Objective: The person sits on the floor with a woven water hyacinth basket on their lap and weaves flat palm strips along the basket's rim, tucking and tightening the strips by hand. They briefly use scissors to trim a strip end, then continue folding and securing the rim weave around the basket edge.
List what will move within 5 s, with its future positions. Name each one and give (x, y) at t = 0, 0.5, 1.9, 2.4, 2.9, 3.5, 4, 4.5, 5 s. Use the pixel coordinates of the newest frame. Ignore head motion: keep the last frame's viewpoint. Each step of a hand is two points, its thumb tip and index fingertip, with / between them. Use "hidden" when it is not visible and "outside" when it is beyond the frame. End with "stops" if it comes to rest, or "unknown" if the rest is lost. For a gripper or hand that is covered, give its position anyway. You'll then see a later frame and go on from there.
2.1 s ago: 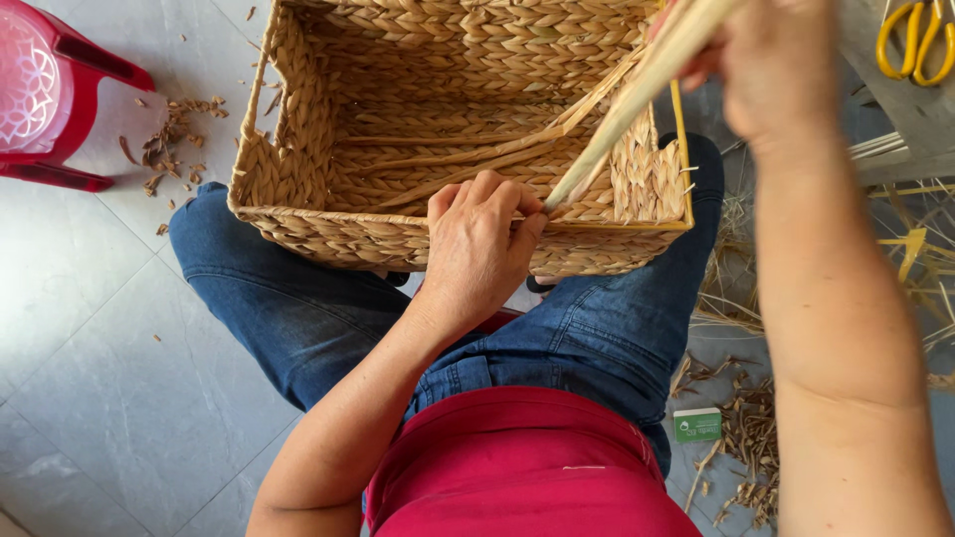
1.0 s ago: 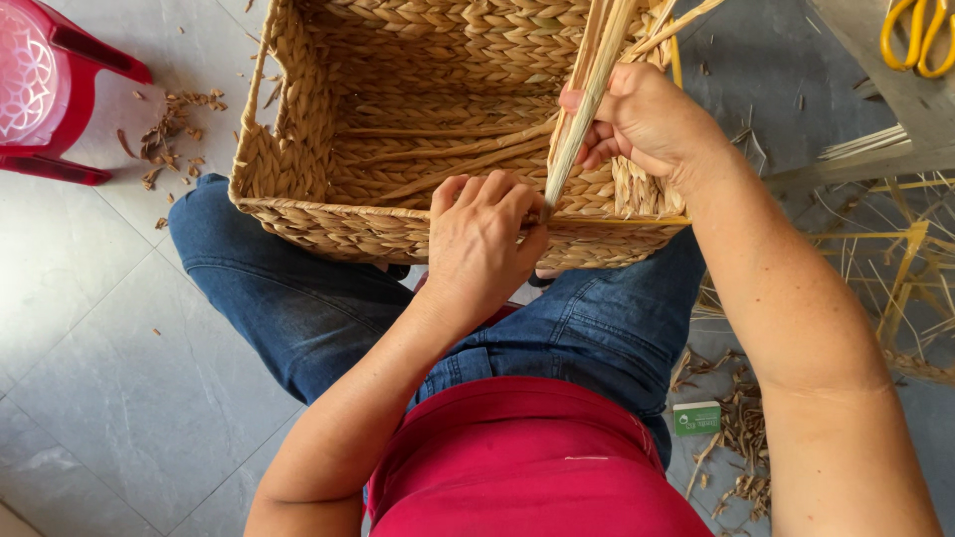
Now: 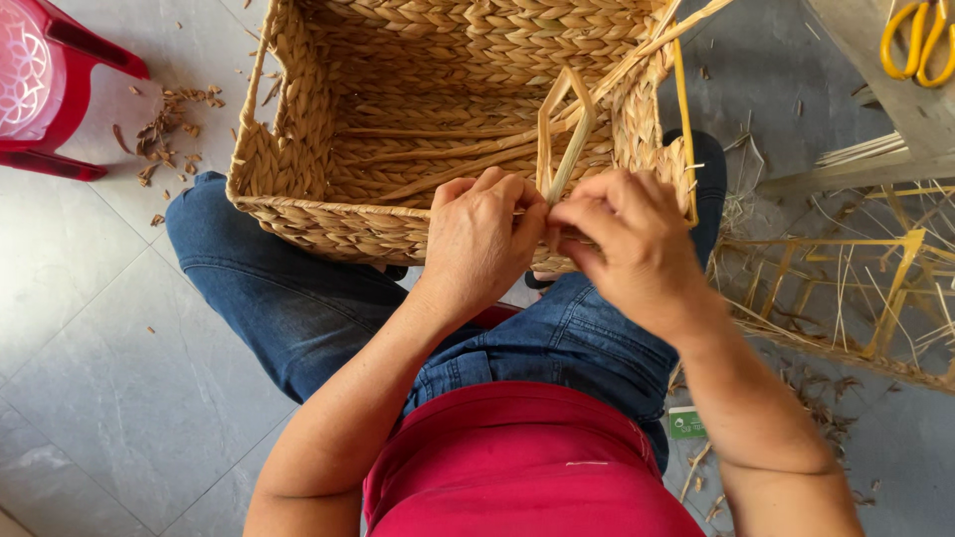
flat pale weaving strip: (579, 119) (657, 366) (681, 83) (662, 94) (621, 96) (611, 104) (600, 107) (594, 114) (700, 371)
left hand: (543, 204)/(530, 211) (540, 207)/(534, 211) (559, 209)/(555, 206) (559, 212)/(558, 211) (558, 227)/(545, 212) (547, 226)/(539, 199) (552, 209)/(549, 207) (542, 202)/(531, 203) (545, 202)/(532, 204)
right hand: (561, 240)/(566, 217) (746, 488)/(786, 504) outside/(916, 39) unknown

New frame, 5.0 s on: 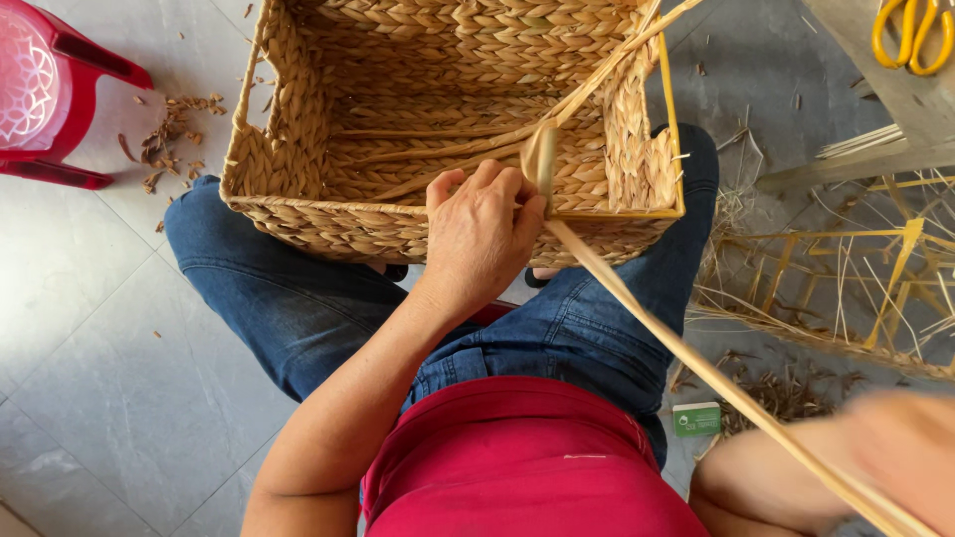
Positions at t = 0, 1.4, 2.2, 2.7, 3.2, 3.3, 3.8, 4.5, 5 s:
flat pale weaving strip: (694, 362) (704, 336) (572, 78) (637, 90) (643, 99) (638, 95) (613, 100) (579, 100) (680, 389)
left hand: (539, 199)/(527, 201) (570, 221)/(571, 206) (570, 206)/(559, 209) (559, 199)/(557, 198) (568, 223)/(548, 218) (570, 223)/(548, 220) (562, 227)/(545, 210) (546, 197)/(538, 204) (548, 190)/(537, 201)
right hand: (793, 485)/(848, 497) (909, 474)/(897, 472) unknown

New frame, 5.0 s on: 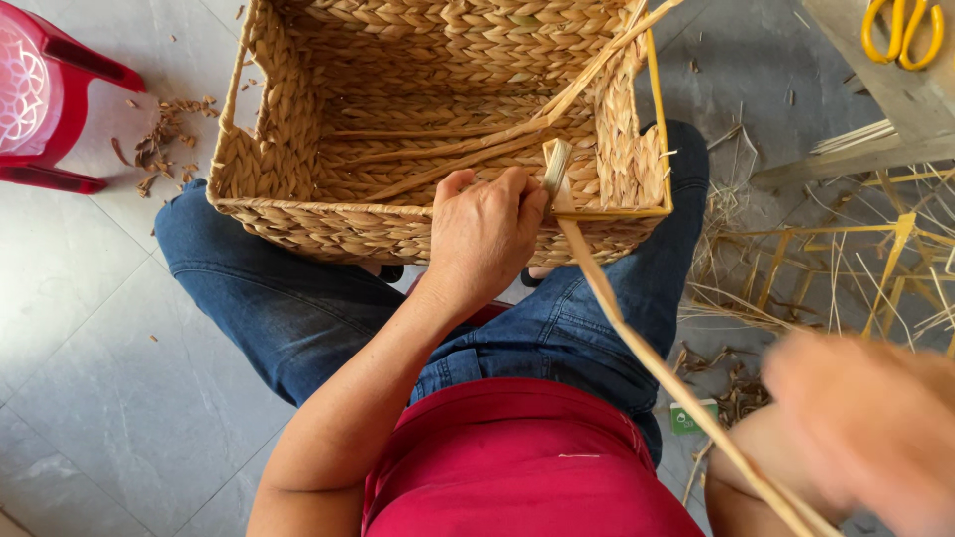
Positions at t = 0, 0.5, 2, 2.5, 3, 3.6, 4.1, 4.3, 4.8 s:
flat pale weaving strip: (671, 385) (721, 278) (655, 81) (630, 98) (617, 99) (602, 99) (588, 109) (582, 105) (669, 379)
left hand: (540, 188)/(529, 199) (542, 193)/(529, 189) (567, 216)/(562, 209) (557, 225)/(555, 210) (553, 219)/(542, 198) (552, 224)/(549, 193) (559, 201)/(550, 201) stops
right hand: (720, 431)/(746, 440) (734, 280)/(719, 270) unknown

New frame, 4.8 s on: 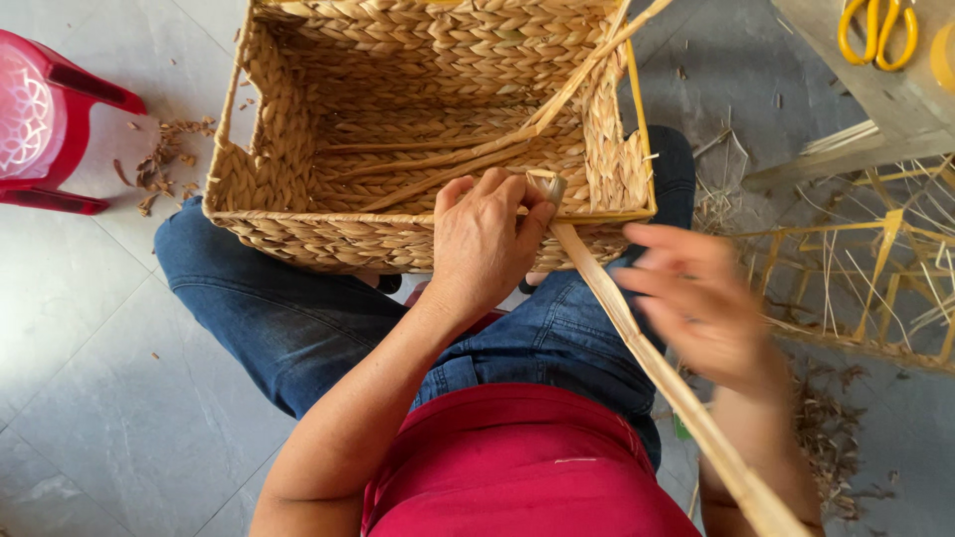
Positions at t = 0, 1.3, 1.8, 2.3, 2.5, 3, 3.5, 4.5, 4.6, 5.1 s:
flat pale weaving strip: (664, 380) (703, 75) (603, 91) (606, 103) (616, 106) (617, 114) (599, 116) (606, 110) (616, 109) (581, 140)
left hand: (550, 203)/(540, 204) (580, 208)/(572, 208) (567, 212)/(566, 216) (557, 216)/(562, 212) (575, 226)/(552, 217) (567, 224)/(556, 218) (566, 222)/(553, 210) (562, 215)/(556, 217) (565, 211)/(557, 217) (563, 212)/(546, 219)
right hand: (623, 297)/(612, 278) outside unknown

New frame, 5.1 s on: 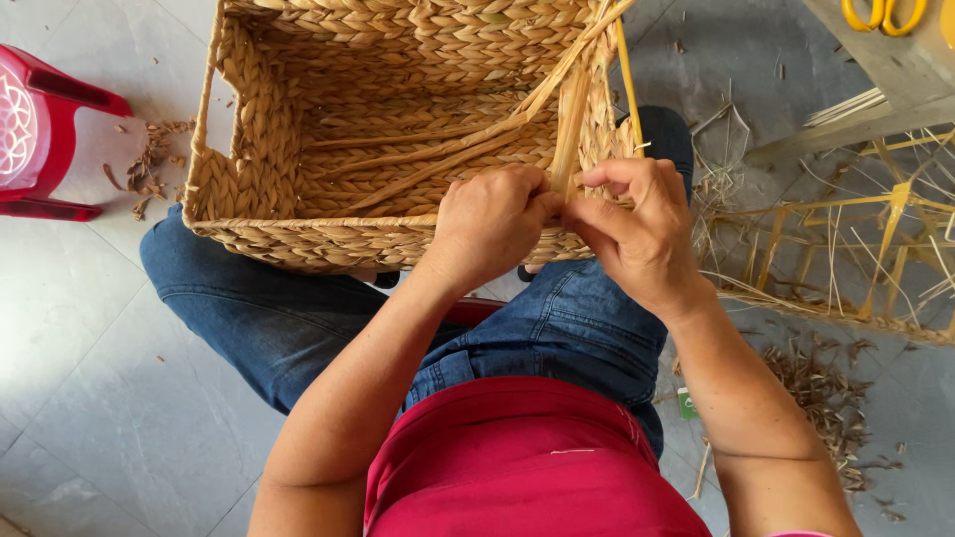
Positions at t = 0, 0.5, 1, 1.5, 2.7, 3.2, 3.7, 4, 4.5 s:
flat pale weaving strip: (571, 122) (572, 134) (623, 377) (702, 331) (700, 102) (594, 82) (658, 107) (626, 119) (604, 123)
left hand: (556, 198)/(539, 205) (563, 216)/(543, 207) (563, 209)/(547, 205) (569, 210)/(547, 197) (577, 228)/(566, 212) (577, 216)/(568, 200) (591, 225)/(572, 218) (588, 232)/(559, 231) (575, 236)/(557, 209)
right hand: (566, 221)/(571, 205) (572, 281)/(578, 275) (673, 341)/(655, 319) (781, 383)/(728, 354) (871, 26)/(778, 67) unknown

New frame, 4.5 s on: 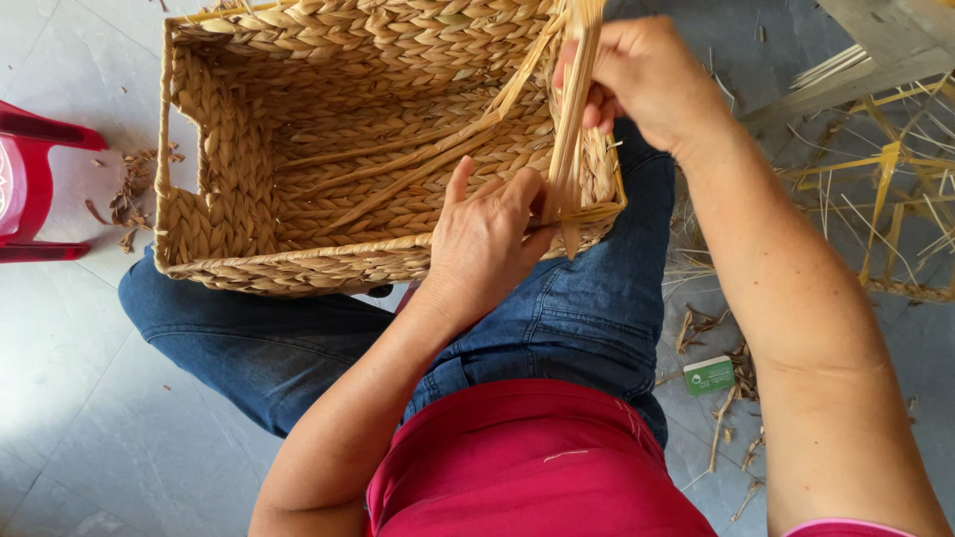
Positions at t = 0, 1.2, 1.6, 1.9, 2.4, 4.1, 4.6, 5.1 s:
flat pale weaving strip: (573, 110) (637, 377) (686, 269) (689, 385) (698, 145) outside (563, 55) (536, 71)
left hand: (555, 228)/(534, 203) (539, 188)/(525, 197) (542, 221)/(536, 208) (531, 232)/(563, 197) (552, 213)/(556, 205) (560, 181)/(548, 183) (557, 202)/(541, 195) (554, 205)/(540, 188)
right hand: (570, 41)/(563, 78) (592, 276)/(578, 251) (793, 301)/(740, 292) (662, 389)/(626, 379) (832, 162)/(771, 163) unknown

